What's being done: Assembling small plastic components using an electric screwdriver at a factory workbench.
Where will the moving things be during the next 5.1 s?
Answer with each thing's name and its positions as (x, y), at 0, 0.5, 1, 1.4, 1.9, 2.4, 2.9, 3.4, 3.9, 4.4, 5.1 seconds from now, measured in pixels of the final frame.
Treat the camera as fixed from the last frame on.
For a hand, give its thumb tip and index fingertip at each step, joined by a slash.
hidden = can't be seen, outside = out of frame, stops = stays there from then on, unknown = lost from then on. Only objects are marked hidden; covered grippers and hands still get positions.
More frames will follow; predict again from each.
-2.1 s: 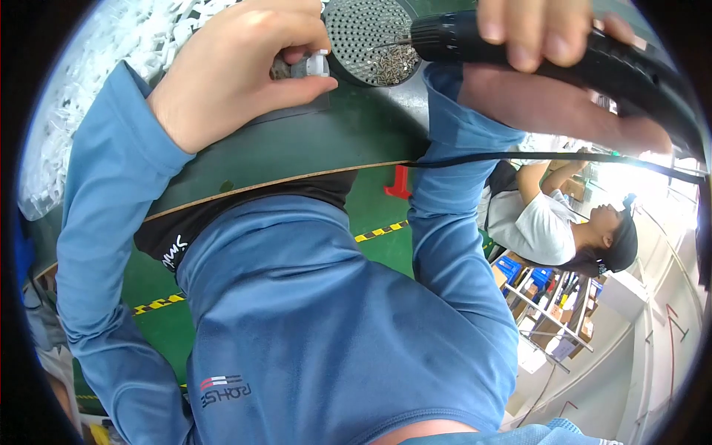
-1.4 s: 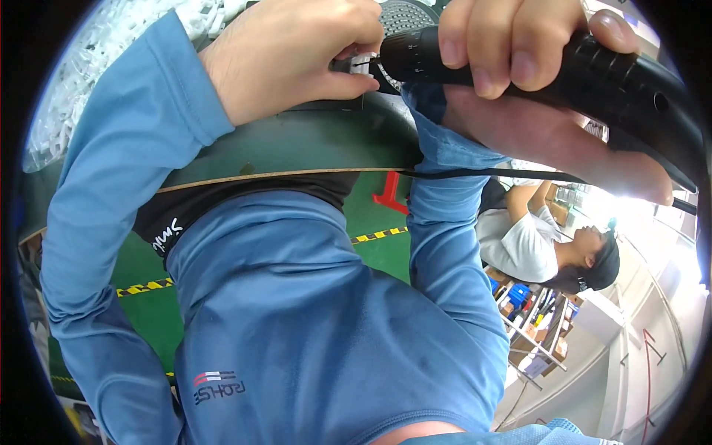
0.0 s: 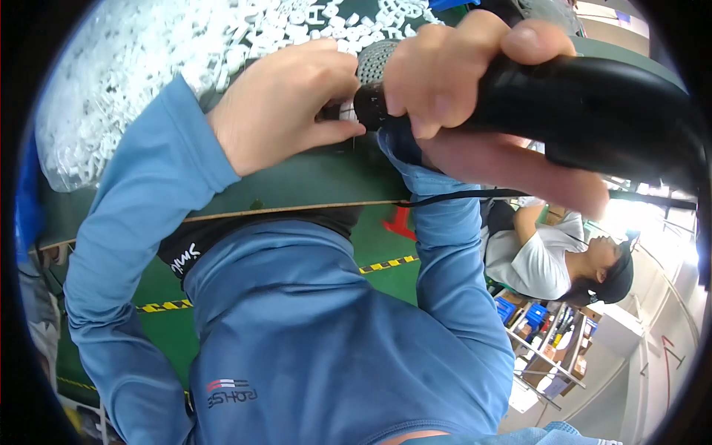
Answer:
black electric screwdriver: (534, 98) (560, 71) (549, 63) (540, 43) stops
small white plastic cap: hidden hidden hidden (376, 55) (387, 77) (383, 69) (343, 107) (367, 95) (367, 54) hidden hidden
white plastic bracket: hidden hidden hidden hidden hidden hidden hidden hidden (355, 59) outside outside
right hand: (603, 224)/(548, 45) (603, 126)/(560, 22) (593, 113)/(523, 9) (393, 94)/(451, 41) (371, 86)/(387, 50) (362, 90)/(387, 55) (339, 126)/(346, 96) (355, 112)/(372, 79) (343, 79)/(363, 38) (330, 14)/outside (318, 10)/(339, 1)

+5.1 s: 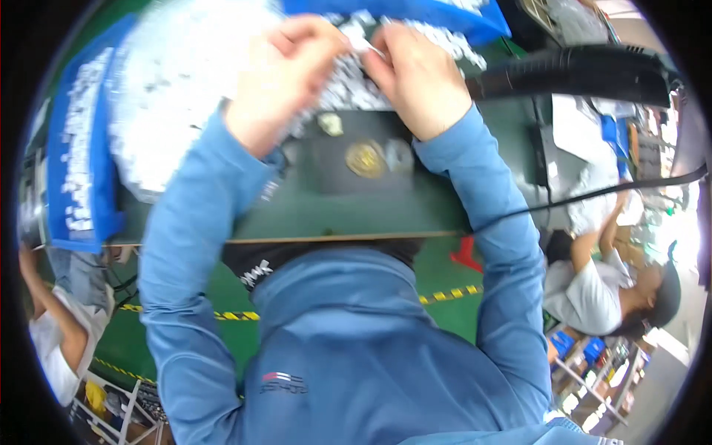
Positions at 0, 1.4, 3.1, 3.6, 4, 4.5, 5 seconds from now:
black electric screwdriver: (573, 72) hidden (482, 101) (543, 102) (555, 115) (550, 156) (545, 153)
white plastic bracket: (356, 40) hidden (400, 154) (400, 153) (401, 155) (403, 155) (407, 157)
left hand: (346, 39)/(349, 52) (361, 77)/(362, 91) (387, 160)/(401, 136) (388, 160)/(401, 138) (388, 162)/(402, 140) (386, 161)/(404, 141) (410, 151)/(411, 124)
right hand: (365, 62)/(381, 52) (391, 161)/(407, 150) (579, 21)/(534, 6) (632, 104)/(576, 48) (651, 156)/(584, 64) (654, 249)/(604, 109) (645, 243)/(591, 111)

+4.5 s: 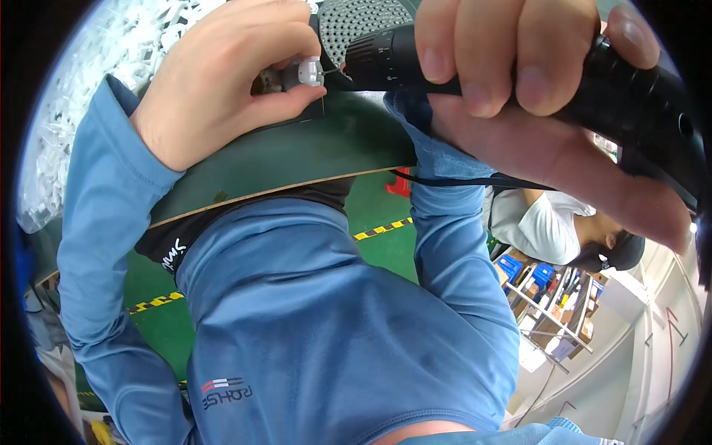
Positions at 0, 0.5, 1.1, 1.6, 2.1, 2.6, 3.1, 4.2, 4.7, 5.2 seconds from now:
black electric screwdriver: (551, 72) (544, 65) (546, 79) (556, 11) outside (571, 57) (509, 21) (480, 26) (601, 58) (564, 8)
left hand: (293, 85)/(315, 52) (321, 61)/(323, 22) (333, 81)/(351, 53) (299, 89)/(310, 54) (303, 87)/(313, 51) (332, 88)/(322, 59) (332, 85)/(323, 56) (313, 87)/(319, 57) outside outside

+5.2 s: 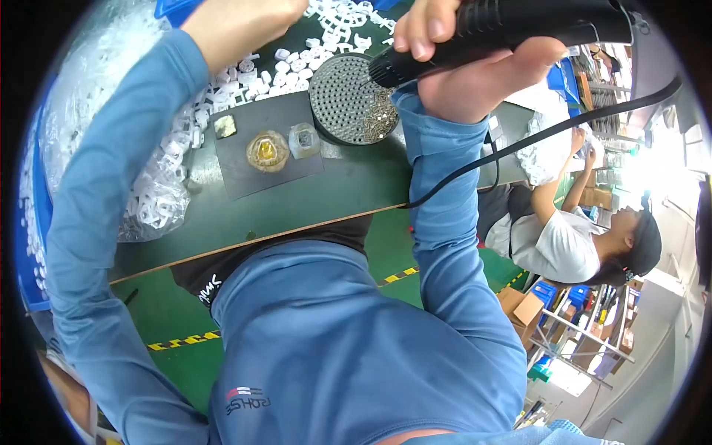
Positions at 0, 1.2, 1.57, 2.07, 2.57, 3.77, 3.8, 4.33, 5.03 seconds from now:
black electric screwdriver: (495, 24) outside stops
small white plastic cap: hidden (305, 64) (307, 100) (309, 138) (305, 140) hidden hidden hidden (310, 135)
white plastic bracket: hidden hidden hidden hidden hidden (419, 134) (410, 133) (333, 89) (316, 133)
left hand: (296, 16)/(289, 9) (319, 70)/(313, 51) (312, 95)/(302, 79) (287, 58)/(283, 59) (293, 42)/(286, 40) (362, 135)/(364, 133) (363, 136)/(366, 137) (329, 97)/(329, 106) (289, 66)/(286, 77)
right hand: (563, 81)/outside (328, 99)/(355, 50) (314, 114)/(319, 86) (318, 154)/(313, 133) (307, 137)/(312, 128) (435, 132)/(413, 117) (425, 130)/(402, 110) (319, 149)/(325, 63) (315, 158)/(307, 126)

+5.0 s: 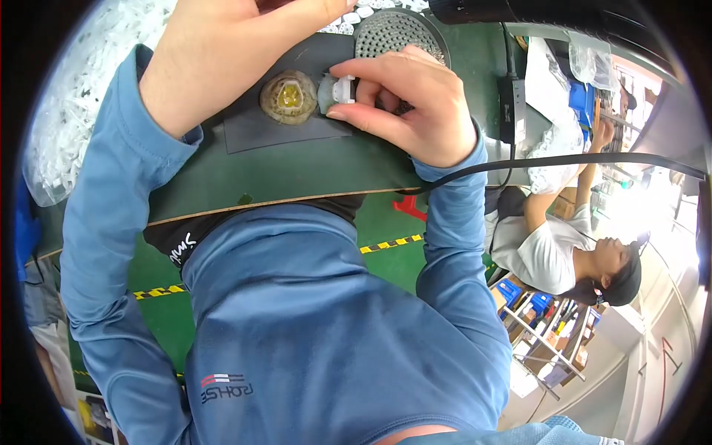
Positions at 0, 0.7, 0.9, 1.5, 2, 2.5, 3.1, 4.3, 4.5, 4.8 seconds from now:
black electric screwdriver: (551, 11) (539, 56) (567, 76) (550, 69) (541, 65) (542, 67) (552, 98) (540, 84) (551, 95) (546, 94)
left hand: (349, 0)/(338, 13) (328, 106)/(349, 64) (323, 101)/(341, 68) (325, 96)/(340, 65) (322, 99)/(336, 71) (321, 98)/(332, 72) (316, 98)/(336, 71) (330, 104)/(340, 72) (338, 106)/(352, 65) (330, 106)/(342, 69)

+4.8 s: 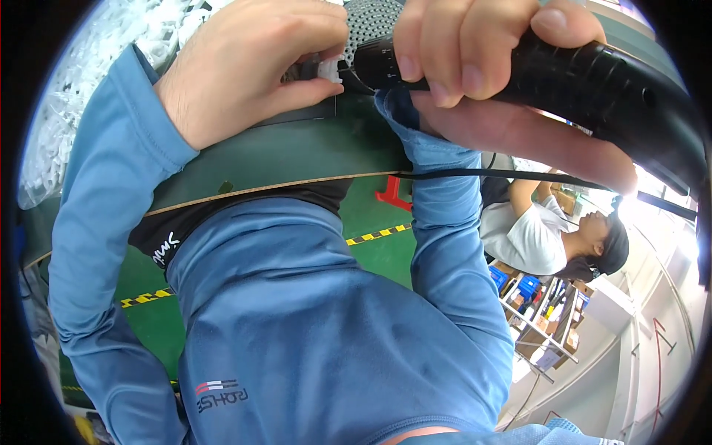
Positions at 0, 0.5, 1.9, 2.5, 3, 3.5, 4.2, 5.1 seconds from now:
black electric screwdriver: (545, 72) (560, 74) (561, 78) (535, 62) (531, 46) (564, 64) (621, 103) (628, 75)
small white plastic cap: (326, 70) (334, 68) (333, 63) (327, 70) (325, 64) (340, 58) (359, 50) (492, 16)
white plastic bracket: (334, 70) (342, 67) (340, 63) (335, 68) (331, 63) (346, 55) (364, 46) outside
left hand: (323, 85)/(336, 47) (316, 81)/(331, 50) (325, 82)/(338, 44) (348, 81)/(342, 38) (345, 83)/(338, 45) (357, 85)/(351, 54) (351, 64)/(369, 32) outside
right hand: (626, 220)/(591, 10) (621, 180)/(569, 18) (616, 210)/(581, 21) unknown

